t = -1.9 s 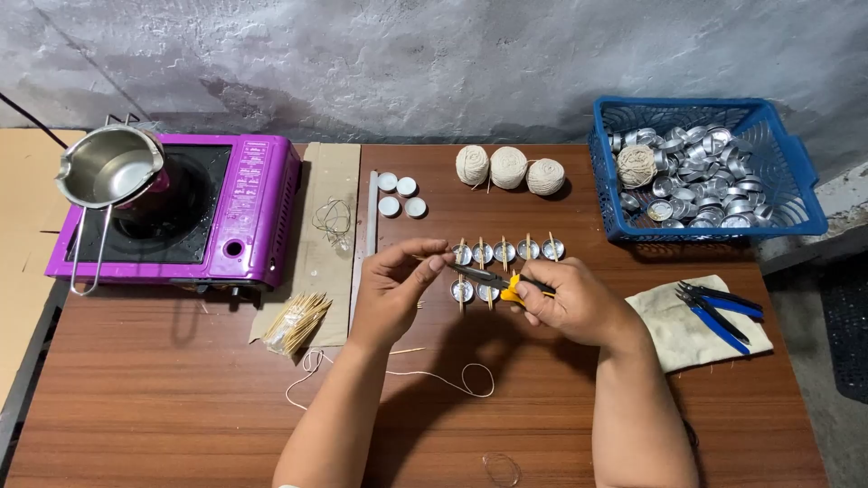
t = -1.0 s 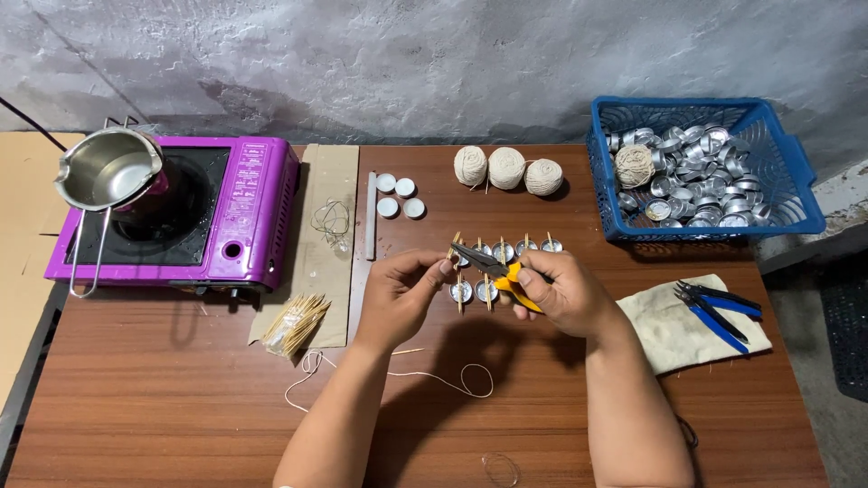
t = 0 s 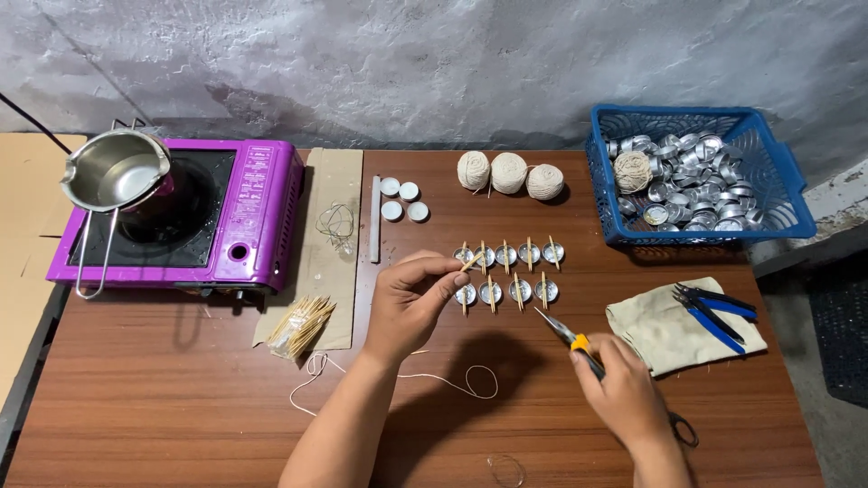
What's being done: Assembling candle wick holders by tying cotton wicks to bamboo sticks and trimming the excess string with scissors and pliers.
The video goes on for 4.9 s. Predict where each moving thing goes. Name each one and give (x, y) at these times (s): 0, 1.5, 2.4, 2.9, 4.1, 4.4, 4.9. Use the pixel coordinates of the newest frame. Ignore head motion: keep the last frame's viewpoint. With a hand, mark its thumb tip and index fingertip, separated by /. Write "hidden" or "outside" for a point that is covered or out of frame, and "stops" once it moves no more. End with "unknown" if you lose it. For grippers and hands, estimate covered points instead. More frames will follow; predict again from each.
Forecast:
yellow-handled needle-nose pliers: (578, 344) hidden hidden (609, 370) stops
bamboo stick holder with short wick: (471, 263) (515, 317) (514, 293) (512, 303) (517, 303) (516, 301) (518, 316)
left hand: (463, 276)/(465, 269) (503, 334)/(503, 324) (493, 303)/(493, 302) (500, 319)/(498, 315) (498, 317)/(496, 314) (496, 309)/(501, 305) (506, 332)/(488, 338)
right hand: (577, 357)/(583, 353) (527, 317)/(531, 307) (518, 297)/(521, 304) (527, 304)/(525, 282) (523, 297)/(527, 301) (524, 292)/(530, 299) (540, 324)/(521, 295)

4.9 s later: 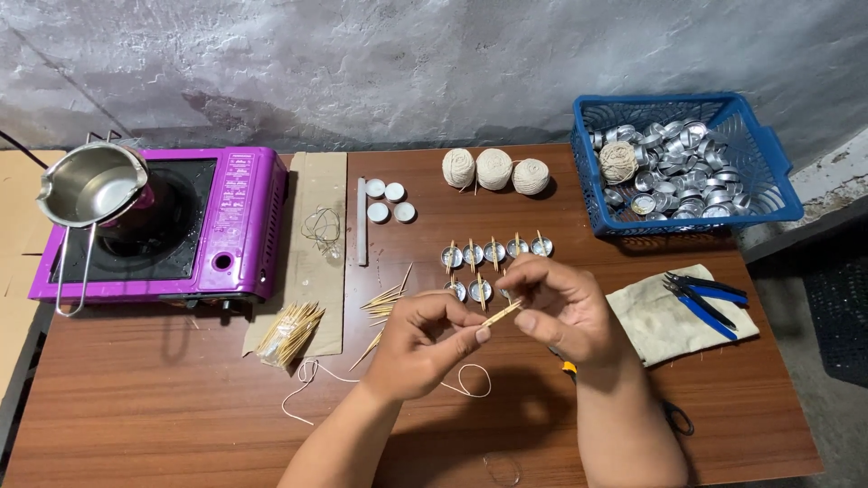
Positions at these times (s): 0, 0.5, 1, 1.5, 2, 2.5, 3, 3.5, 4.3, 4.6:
bamboo stick holder with short wick: (500, 314) (501, 319) (488, 300) (487, 299) (478, 279) (487, 285) stops
left hand: (490, 331)/(473, 338) (488, 340)/(483, 335) (483, 319)/(479, 312) (488, 320)/(484, 314) (474, 294)/(462, 283) (468, 302)/(464, 292) (476, 302)/(470, 309) (478, 307)/(471, 302) stops
right hand: (522, 321)/(502, 293) (502, 320)/(501, 311) (497, 317)/(486, 299) (484, 303)/(478, 307) (473, 303)/(485, 291) (485, 296)/(483, 294) (489, 290)/(497, 292) (488, 292)/(494, 293) (499, 290)/(502, 287) (497, 288)/(501, 285)

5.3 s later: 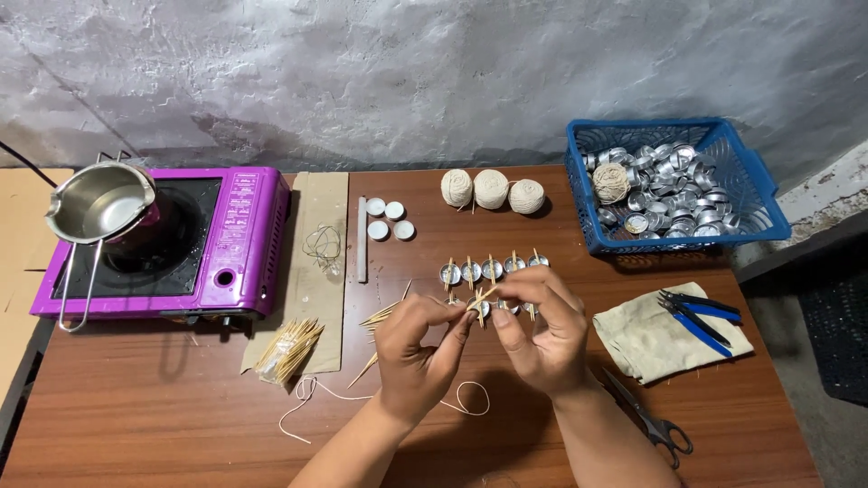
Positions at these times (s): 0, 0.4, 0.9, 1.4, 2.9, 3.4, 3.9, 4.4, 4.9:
bamboo stick holder with short wick: (483, 296) (488, 302) (485, 306) (486, 311) (432, 327) (438, 330) (434, 324) (436, 318) (438, 318)
aluminium tealight cup: hidden hidden hidden hidden (688, 159) (677, 163) (706, 156) (575, 264) (561, 301)
left hand: (470, 316)/(462, 313) (468, 315)/(461, 312) (467, 317)/(459, 313) (484, 319)/(476, 320) (431, 350)/(430, 357) (436, 351)/(437, 353) (432, 340)/(435, 343) stops
right hand: (499, 310)/(497, 293) (499, 303)/(493, 307) (501, 306)/(489, 337) (508, 301)/(504, 305) (701, 164)/(696, 161) (667, 168)/(672, 154) (725, 159)/(727, 146) (572, 272)/(572, 261) (561, 313)/(562, 282)

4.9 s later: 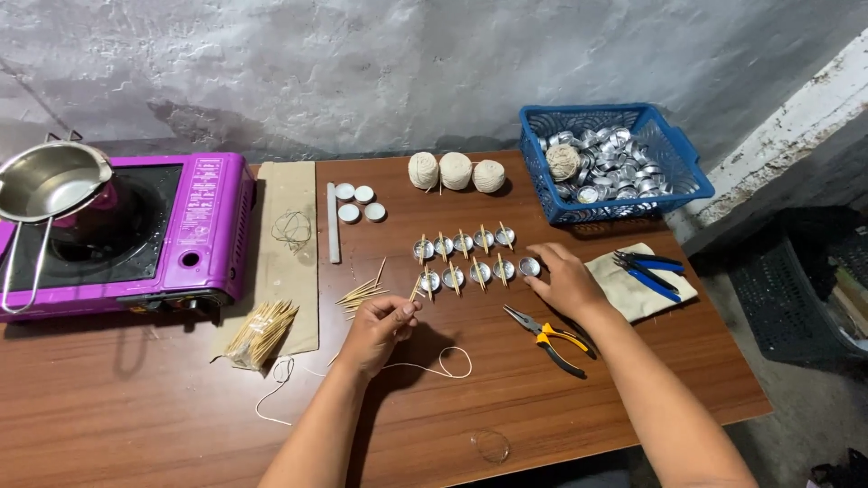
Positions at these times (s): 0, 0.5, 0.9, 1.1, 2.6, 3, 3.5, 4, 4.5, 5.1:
bamboo stick holder with short wick: (415, 290) (414, 288) (421, 296) (437, 307) (523, 262) stops
length of white cotton string: (404, 365) (404, 365) (404, 365) (404, 365) (404, 365) (404, 365) (425, 372) (391, 362) (370, 365) (370, 365)
left hand: (413, 305)/(416, 308) (412, 304)/(416, 306) (421, 309)/(429, 310) (437, 323)/(444, 318) (454, 335)/(447, 338) (430, 349)/(433, 345) (425, 358)/(416, 355) (390, 347)/(372, 361) (358, 304)/(356, 299) (357, 296)/(359, 289)
right hand: (530, 279)/(528, 249) (523, 276)/(522, 252) (493, 299)/(489, 283) (437, 338)/(431, 330) (523, 317)/(509, 319) (476, 343)/(470, 338) stops

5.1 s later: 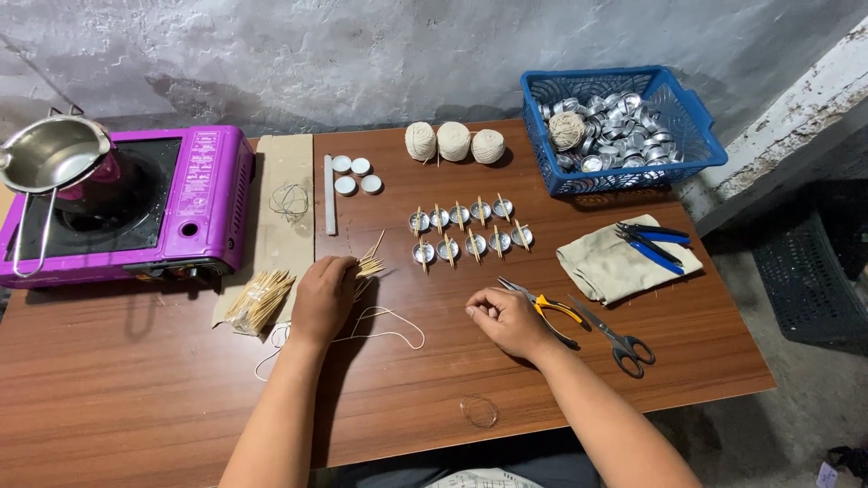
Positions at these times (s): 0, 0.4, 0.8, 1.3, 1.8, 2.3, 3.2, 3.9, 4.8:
length of white cotton string: (366, 336) (366, 336) (366, 336) (369, 333) (377, 333) (386, 331) (404, 324) (410, 321) (414, 316)
pair of bamboo sticks: hidden (356, 267) (356, 241) (348, 253) (343, 253) (360, 258) (401, 289) (403, 290) (414, 283)
left hand: (354, 269)/(356, 262) (356, 272)/(361, 263) (362, 255)/(366, 249) (358, 261)/(361, 256) (345, 257)/(351, 263) (360, 253)/(368, 267) (394, 297)/(407, 248) (400, 303)/(404, 252) (417, 290)/(424, 286)
right hand: (475, 311)/(469, 309) (470, 313)/(465, 308) (399, 326)/(393, 313) (387, 308)/(389, 303) (398, 307)/(395, 301) (413, 287)/(410, 283) (410, 283)/(404, 265) (406, 295)/(402, 289) (413, 283)/(413, 283)

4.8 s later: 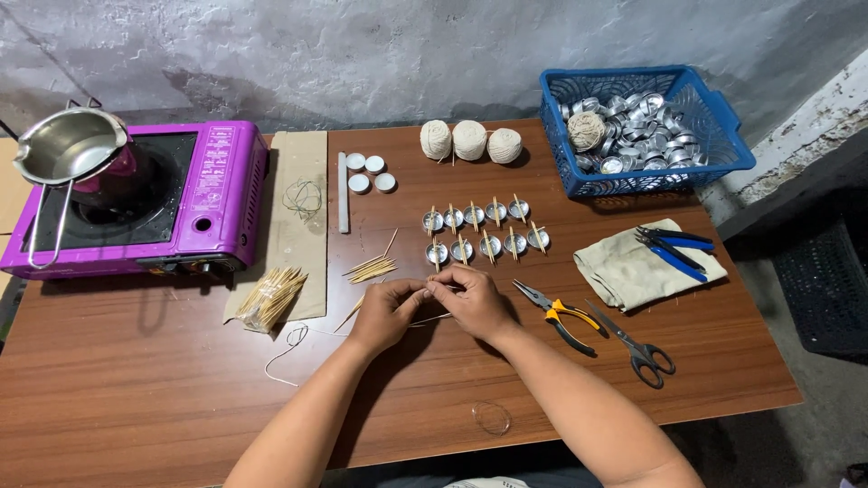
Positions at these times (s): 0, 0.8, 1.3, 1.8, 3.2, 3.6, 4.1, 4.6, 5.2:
left hand: (430, 292)/(438, 287) (422, 289)/(428, 282) (427, 297)/(435, 285) (427, 295)/(432, 284) (421, 288)/(422, 279) (420, 292)/(422, 293) (427, 293)/(429, 298) (428, 290)/(427, 293) (427, 285)/(429, 288)
right hand: (427, 284)/(427, 284) (443, 276)/(431, 266) (448, 268)/(438, 265) (450, 269)/(441, 272) (435, 290)/(432, 280) (427, 287)/(423, 281) (430, 284)/(424, 283) (436, 280)/(441, 257) (432, 288)/(423, 285)

